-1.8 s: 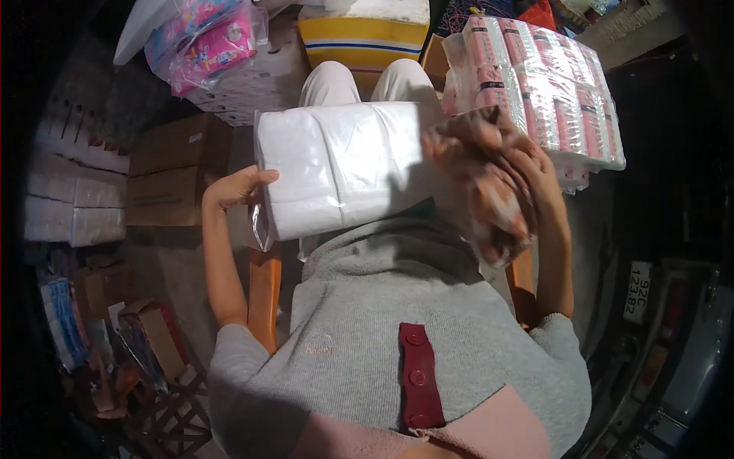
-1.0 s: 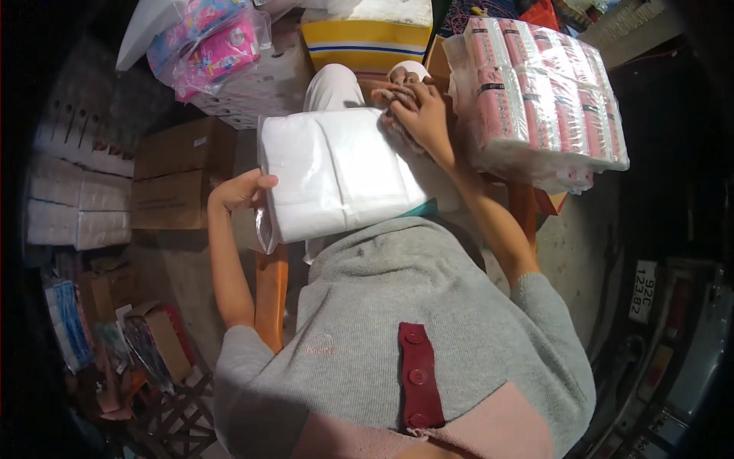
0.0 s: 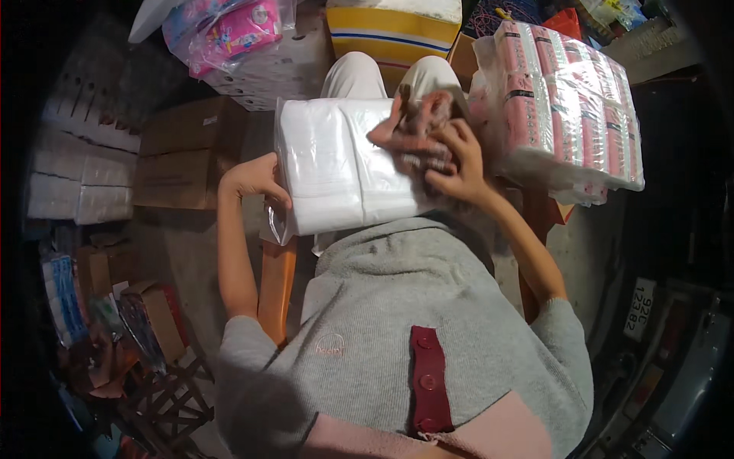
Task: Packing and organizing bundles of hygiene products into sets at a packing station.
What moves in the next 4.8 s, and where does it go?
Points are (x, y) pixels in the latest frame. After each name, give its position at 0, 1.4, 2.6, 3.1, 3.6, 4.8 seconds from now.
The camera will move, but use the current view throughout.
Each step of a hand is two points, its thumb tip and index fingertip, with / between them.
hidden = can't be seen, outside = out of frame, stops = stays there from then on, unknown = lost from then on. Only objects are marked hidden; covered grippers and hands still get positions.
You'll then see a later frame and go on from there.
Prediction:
white plastic-wrapped tissue pack: (361, 163) (372, 146) (366, 164) (364, 162) (366, 162) (371, 150)
orange patterned cloth: (422, 135) (316, 168) (436, 113) (440, 129) (429, 163) (345, 173)
left hand: (290, 203)/(294, 169) (278, 178)/(281, 161) (296, 207)/(310, 174) (292, 204)/(304, 170) stops
right hand: (432, 172)/(434, 137) (291, 176)/(282, 145) (434, 101)/(442, 82) (438, 146)/(448, 120) (434, 205)/(443, 182) (356, 224)/(340, 199)

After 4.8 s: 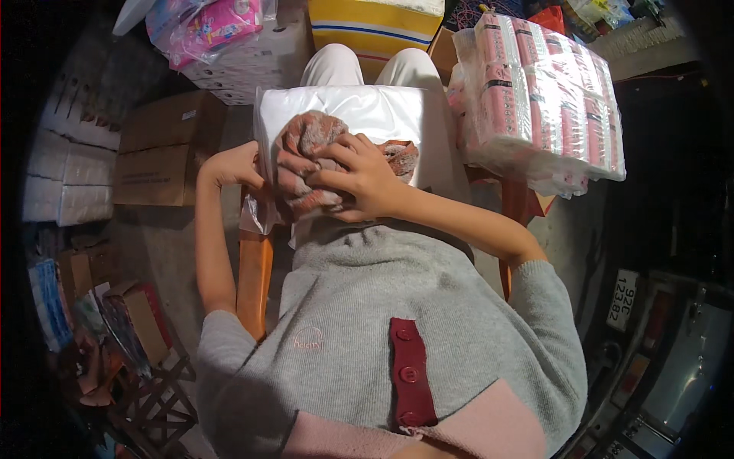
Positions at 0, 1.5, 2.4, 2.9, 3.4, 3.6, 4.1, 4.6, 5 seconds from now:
white plastic-wrapped tissue pack: (347, 140) (344, 151) (367, 131) (533, 35) (584, 82) (568, 75) (571, 76) (562, 71) (574, 80)
orange patterned cloth: (321, 163) (388, 152) (421, 205) (410, 195) stops
left hand: (269, 196)/(280, 163) (272, 166)/(269, 160) (277, 125)/(278, 122) (325, 14)/(353, 20) (507, 17)/(468, 23) (477, 5)/(453, 24) (489, 25)/(503, 48) (447, 18)/(450, 40) outside
right hand: (333, 214)/(316, 189) (403, 195)/(401, 162) (438, 203)/(425, 210) (439, 197)/(428, 178) (440, 201)/(435, 177) (440, 195)/(434, 173) (444, 192)/(435, 176) (444, 180)/(430, 177) (444, 194)/(436, 183)

